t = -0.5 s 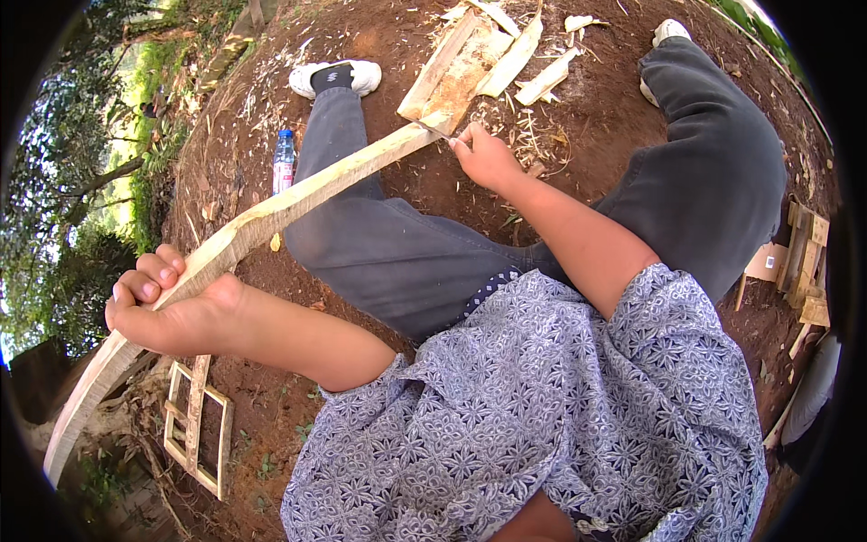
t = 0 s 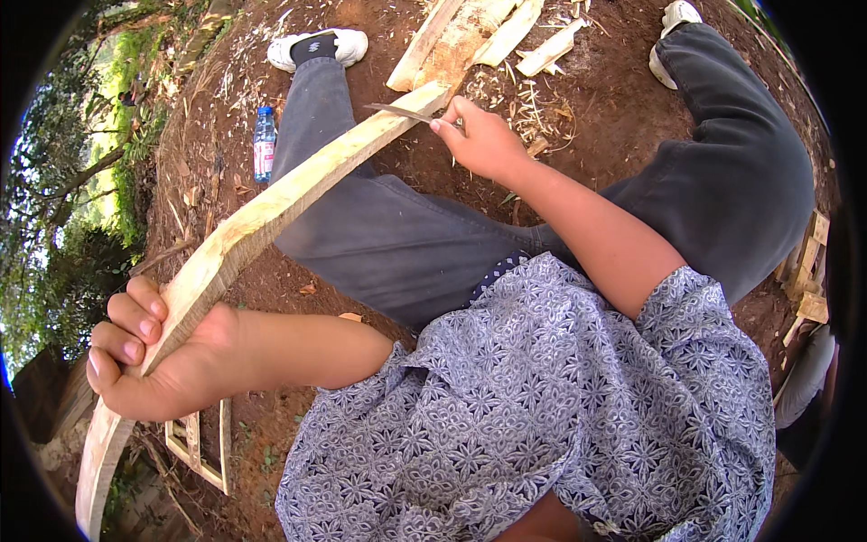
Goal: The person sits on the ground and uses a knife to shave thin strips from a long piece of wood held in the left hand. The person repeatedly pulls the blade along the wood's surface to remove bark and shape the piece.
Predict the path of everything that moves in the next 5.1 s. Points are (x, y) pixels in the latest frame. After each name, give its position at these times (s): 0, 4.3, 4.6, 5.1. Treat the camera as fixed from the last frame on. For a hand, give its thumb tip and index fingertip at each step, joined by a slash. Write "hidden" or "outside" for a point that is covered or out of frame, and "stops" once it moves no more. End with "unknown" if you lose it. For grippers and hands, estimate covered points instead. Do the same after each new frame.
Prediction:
long curved piece of wood: (228, 251) hidden (199, 116) (186, 121)
knife: (417, 117) (454, 98) (474, 110) (460, 84)
right hand: (433, 124)/(453, 125) (466, 119)/(457, 93) (477, 128)/(469, 106) (474, 105)/(468, 89)

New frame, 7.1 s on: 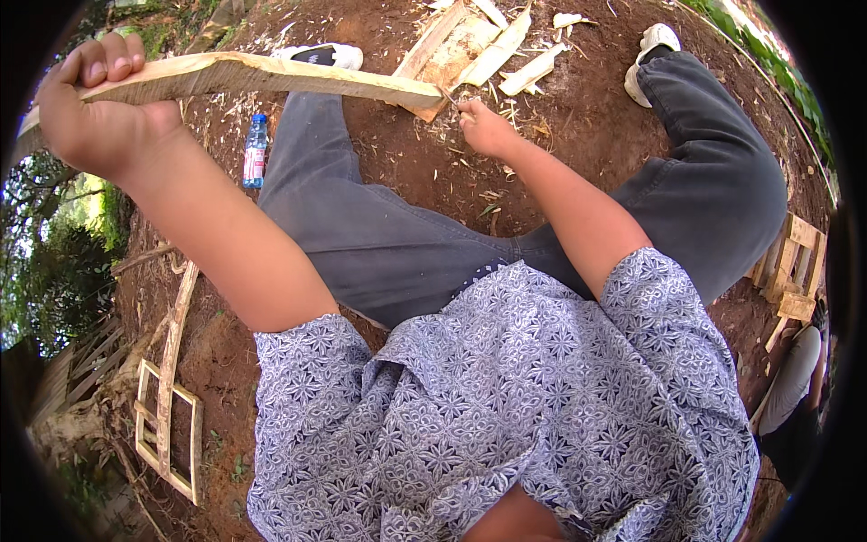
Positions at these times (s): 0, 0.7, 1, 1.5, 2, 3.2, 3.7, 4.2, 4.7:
long curved piece of wood: (221, 73) (220, 83) (218, 89) (213, 94) (221, 87) (194, 133) (197, 133) (200, 121) (205, 99)
knife: (452, 100) (450, 104) (393, 96) (403, 99) (408, 100) (440, 109) (388, 115) (337, 111) (407, 107)
left hand: (77, 63)/(79, 91) (81, 71)/(80, 92) (75, 85)/(75, 104) (68, 108)/(74, 122) (70, 103)/(67, 116) (61, 168)/(70, 175) (62, 163)/(70, 161) (63, 149)/(67, 155) (65, 113)/(69, 122)
right hand: (461, 122)/(462, 110) (458, 123)/(455, 114) (418, 130)/(408, 105) (418, 126)/(413, 104) (419, 127)/(417, 106) (450, 123)/(453, 117) (395, 133)/(394, 119) (363, 137)/(364, 118) (418, 120)/(424, 124)

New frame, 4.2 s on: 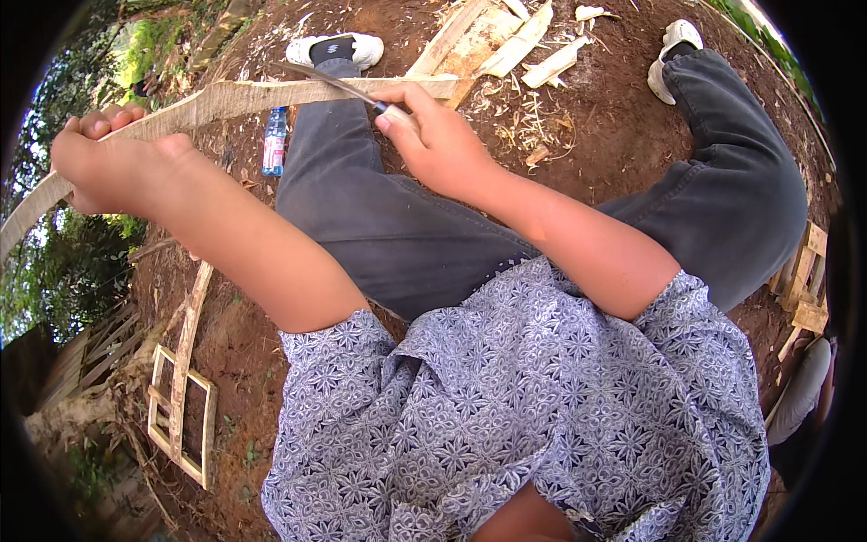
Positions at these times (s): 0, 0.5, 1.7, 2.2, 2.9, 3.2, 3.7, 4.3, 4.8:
long curved piece of wood: (221, 100) (226, 79) (234, 83) (227, 89) (225, 83) (227, 81) (233, 73) (239, 88) (221, 96)
knife: (359, 95) (430, 93) (429, 88) (442, 96) (428, 82) (449, 87) (446, 87) (444, 80) (393, 72)
left hand: (80, 127)/(84, 134) (83, 92)/(87, 101) (79, 97)/(81, 107) (74, 104)/(78, 117) (65, 105)/(74, 111) (67, 102)/(76, 116) (317, 70)/(267, 48) (360, 40)/(342, 62) (330, 44)/(323, 61)
right hand: (386, 120)/(387, 103) (441, 107)/(447, 111) (436, 102)/(437, 136) (454, 107)/(458, 137) (439, 95)/(452, 129) (462, 96)/(477, 117) (459, 100)/(466, 123) (452, 95)/(464, 105) (408, 85)/(420, 102)

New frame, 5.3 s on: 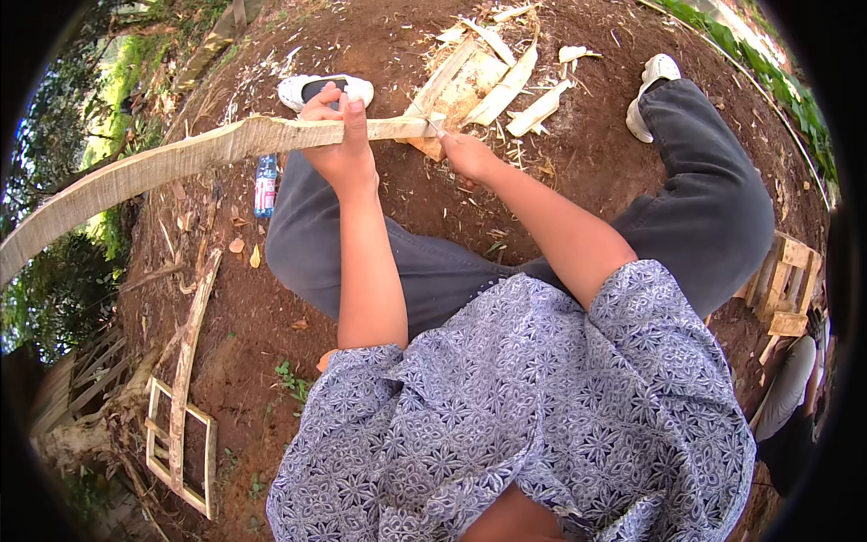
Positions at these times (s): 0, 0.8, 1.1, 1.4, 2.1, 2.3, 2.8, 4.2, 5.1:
long curved piece of wood: (244, 138) (242, 127) (248, 119) (245, 125) (247, 113) (246, 93) (324, 42) (370, 59) (374, 62)
knife: (433, 126) (408, 120) (447, 121) (438, 125) (448, 125) (460, 127) stops
left hand: (357, 100)/(337, 110) (359, 97)/(330, 83) (372, 96)/(340, 85) (366, 98)/(336, 81) (370, 93)/(344, 78) (369, 85)/(339, 72) (404, 71)/(355, 38) (419, 91)/(391, 53) (410, 77)/(375, 43)
right hand: (440, 135)/(446, 159) (417, 132)/(429, 149) (448, 125)/(464, 140) (441, 131)/(449, 154) (448, 135)/(461, 153) (463, 141)/(473, 127) (470, 140)/(476, 131) (469, 159)/(471, 121) (471, 156)/(469, 123)

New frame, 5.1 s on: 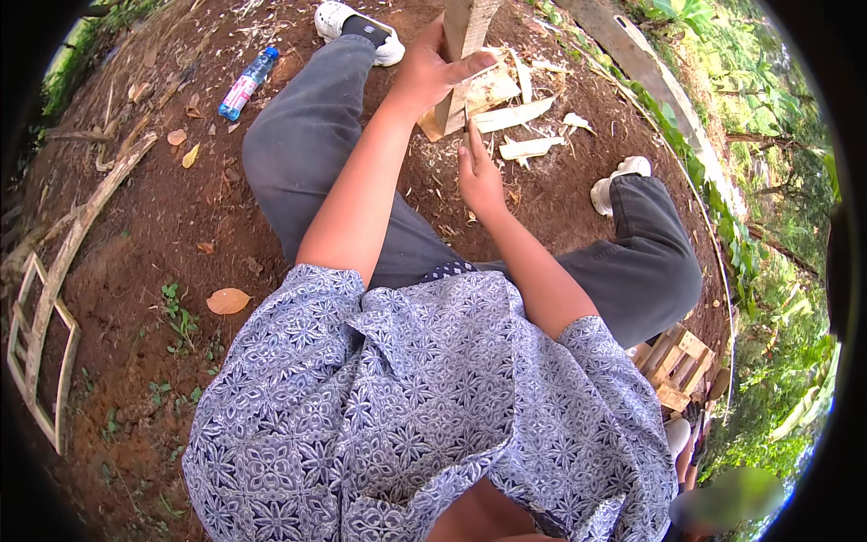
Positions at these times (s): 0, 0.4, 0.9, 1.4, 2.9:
long curved piece of wood: (466, 30) (465, 32) (429, 36) outside outside
knife: (469, 125) (469, 145) (457, 134) stops
left hand: (491, 57)/(471, 18) (495, 70)/(467, 29) (462, 46)/(441, 5) (478, 60)/(462, 16) (450, 53)/(438, 15)
right hand: (465, 148)/(475, 123) (468, 171)/(476, 148) (452, 152)/(462, 122) (463, 159)/(470, 141) (456, 159)/(464, 140)

